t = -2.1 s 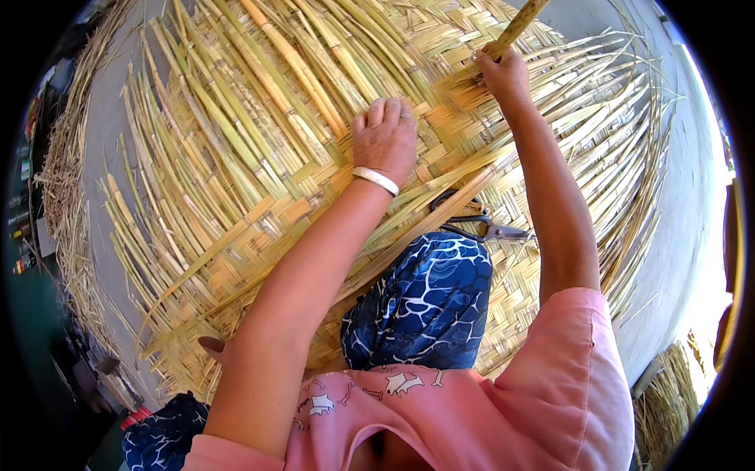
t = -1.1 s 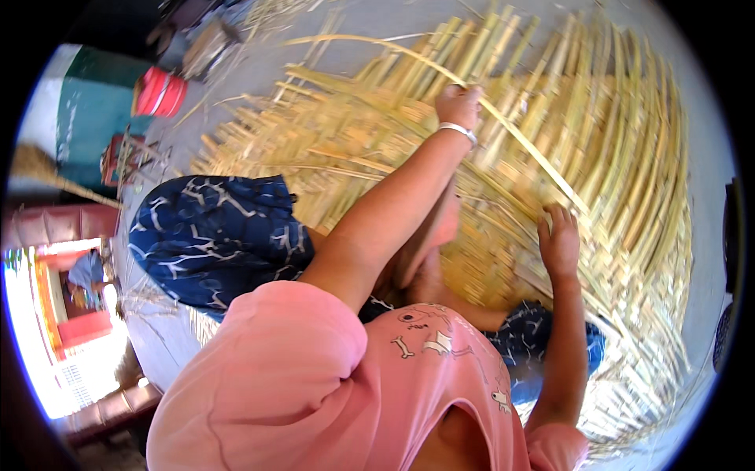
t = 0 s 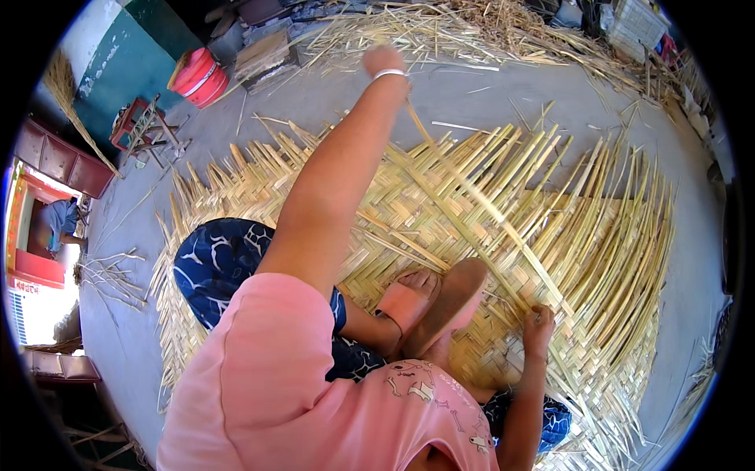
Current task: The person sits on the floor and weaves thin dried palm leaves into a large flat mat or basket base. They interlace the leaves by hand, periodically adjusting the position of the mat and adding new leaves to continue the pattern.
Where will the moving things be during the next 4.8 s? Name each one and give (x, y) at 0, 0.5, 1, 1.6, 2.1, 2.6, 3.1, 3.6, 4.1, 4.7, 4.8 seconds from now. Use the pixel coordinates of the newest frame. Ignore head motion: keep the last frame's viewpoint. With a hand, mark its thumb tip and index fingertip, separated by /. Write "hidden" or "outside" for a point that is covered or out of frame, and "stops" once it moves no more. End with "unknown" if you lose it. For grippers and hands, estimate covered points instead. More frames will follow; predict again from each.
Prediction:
long pale dried leaf strip: (454, 174) (553, 246) (516, 300) (493, 232) (485, 213) (518, 214) hidden hidden hidden hidden hidden
short yellow-green leaf piece: hidden (689, 356) (678, 392) (648, 364) hidden hidden hidden hidden hidden hidden hidden
left hand: (399, 52)/(399, 54) (656, 322)/(651, 311) (692, 325)/(677, 330) unknown
right hand: (536, 312)/(540, 309) (698, 376)/(704, 339) (679, 398)/(682, 387) (656, 386)/(658, 371) (530, 334)/(524, 336) (565, 301)/(568, 305) (581, 300)/(581, 304) stops

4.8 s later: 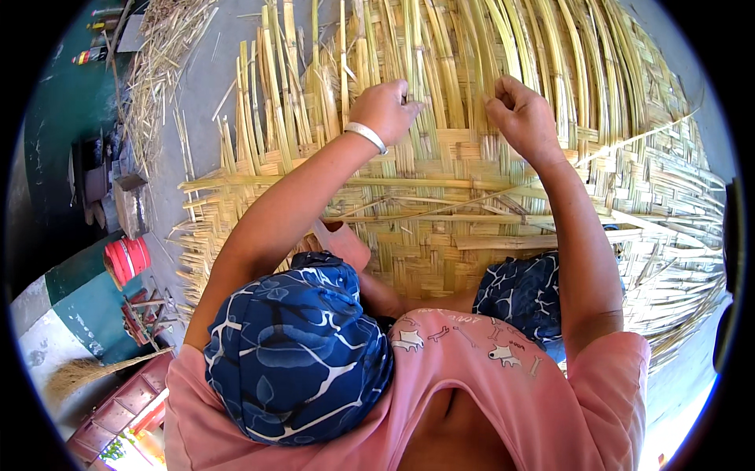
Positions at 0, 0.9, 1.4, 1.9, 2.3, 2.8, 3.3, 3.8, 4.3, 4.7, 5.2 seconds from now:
left hand: (422, 104)/(397, 107) (446, 78)/(429, 73) (450, 48)/(447, 49) (404, 54)/(403, 52) (415, 68)/(405, 59) (449, 69)/(422, 64) (474, 76)/(465, 68) (475, 85)/(470, 77) (475, 90)/(452, 80) (479, 80)/(466, 65) (389, 10)/outside
right hand: (492, 99)/(500, 102) (492, 98)/(498, 101) (495, 96)/(498, 93) (491, 100)/(497, 101) (494, 100)/(498, 100) (492, 99)/(498, 100) (491, 97)/(500, 101) (489, 97)/(500, 102) (490, 98)/(499, 104) (486, 108)/(485, 99) (485, 114)/(481, 101)

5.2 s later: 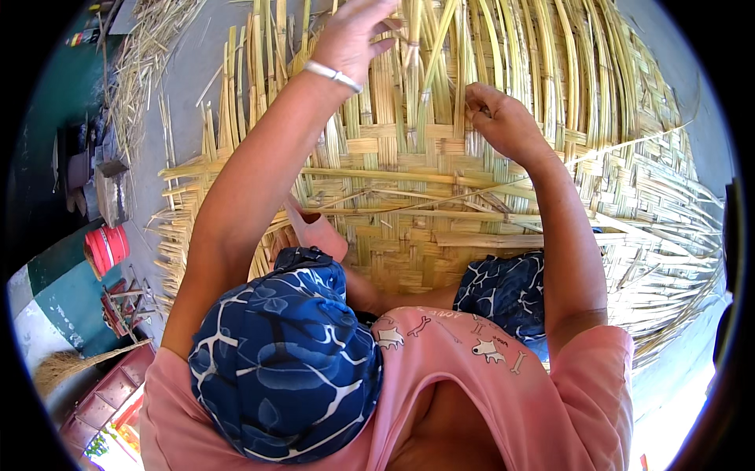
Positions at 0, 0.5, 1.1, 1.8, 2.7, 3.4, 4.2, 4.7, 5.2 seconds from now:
flat yellow dried leaf strip: hidden (258, 149) (261, 125) hidden hidden hidden hidden hidden hidden
flat yellow dried leaf strip: hidden hidden hidden hidden hidden (234, 147) (255, 112) hidden hidden
left hand: (384, 1)/outside (301, 131)/(303, 123) (286, 125)/(288, 120) (356, 87)/(336, 86) (346, 66)/(350, 55) (275, 132)/(276, 121) (281, 116)/(287, 113) (296, 90)/(293, 81) (303, 105)/(298, 102)
right hand: (473, 111)/(470, 98) (474, 112)/(472, 102) (391, 116)/(399, 108) (408, 100)/(418, 102) (398, 114)/(390, 99) (406, 123)/(397, 114) (311, 120)/(321, 112) (306, 113)/(315, 102) (309, 118)/(317, 108)

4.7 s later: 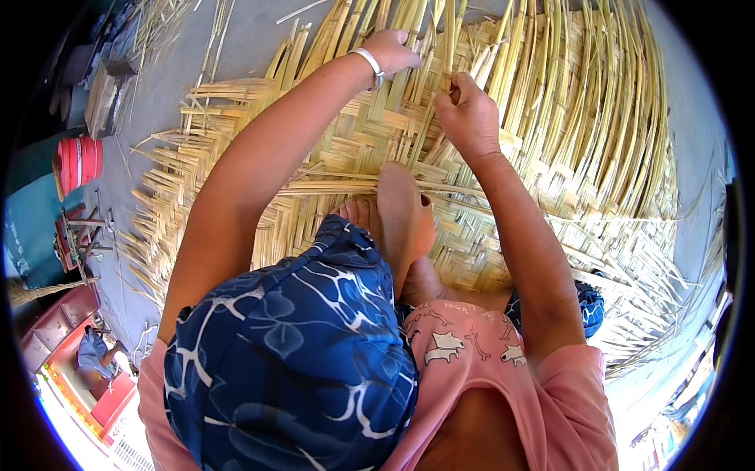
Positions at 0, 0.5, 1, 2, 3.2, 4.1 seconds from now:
left hand: (421, 63)/(411, 51) (415, 79)/(405, 73) (434, 74)/(419, 71) (424, 77)/(430, 71) (283, 70)/(292, 73) (376, 48)/(353, 39)
right hand: (441, 95)/(450, 89) (446, 101)/(453, 96) (446, 100)/(451, 94) (433, 97)/(437, 89) (383, 91)/(388, 86) (380, 75)/(391, 70)

